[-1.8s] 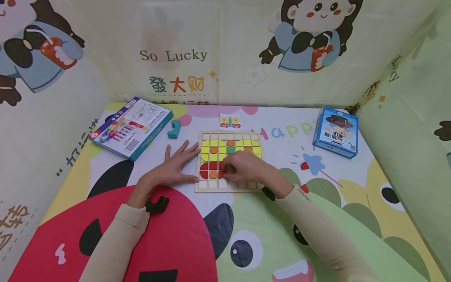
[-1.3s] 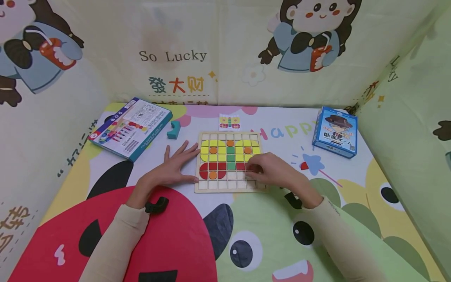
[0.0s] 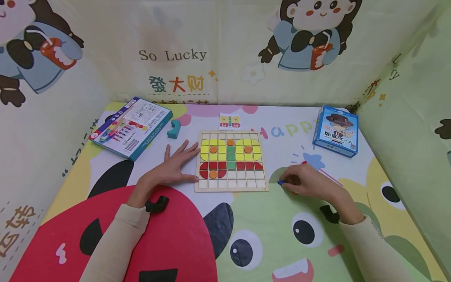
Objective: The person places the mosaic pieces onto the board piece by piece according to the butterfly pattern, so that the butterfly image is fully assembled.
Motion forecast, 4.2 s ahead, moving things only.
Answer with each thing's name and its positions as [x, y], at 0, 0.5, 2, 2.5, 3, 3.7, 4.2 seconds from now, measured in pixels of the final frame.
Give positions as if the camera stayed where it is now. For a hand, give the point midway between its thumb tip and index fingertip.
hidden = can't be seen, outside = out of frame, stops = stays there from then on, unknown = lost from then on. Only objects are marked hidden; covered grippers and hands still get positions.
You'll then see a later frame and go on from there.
blue semicircle mosaic piece: [281, 183] [256, 173] [232, 171] stops
red quarter-circle mosaic piece: [304, 164] [304, 164] [304, 164] [305, 164] [305, 164] [303, 163] [269, 165]
right hand: [283, 187] [256, 179] [235, 175] [283, 167] [306, 171] [304, 169] [271, 171]

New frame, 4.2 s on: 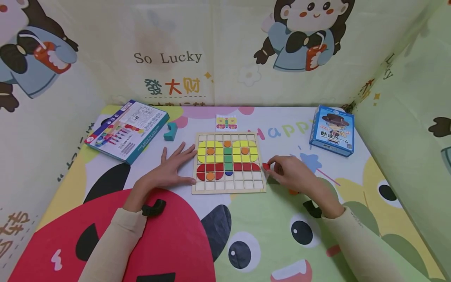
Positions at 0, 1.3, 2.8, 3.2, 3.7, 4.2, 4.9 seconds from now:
red quarter-circle mosaic piece: [266, 166] [239, 174] stops
orange round mosaic piece: [293, 191] hidden [293, 190] [293, 188] [263, 176] [248, 174] [248, 175]
right hand: [268, 172] [239, 180] [294, 196] [293, 194] [263, 180] [246, 178] [245, 178]

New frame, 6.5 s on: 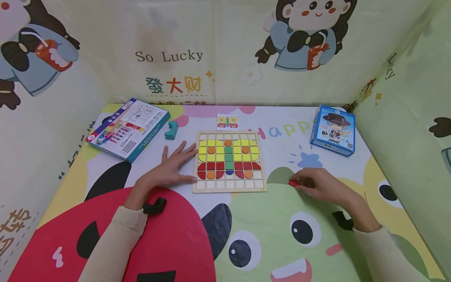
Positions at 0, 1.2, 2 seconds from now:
red quarter-circle mosaic piece: [293, 183] [288, 181] [264, 175]
right hand: [295, 188] [288, 187] [263, 179]

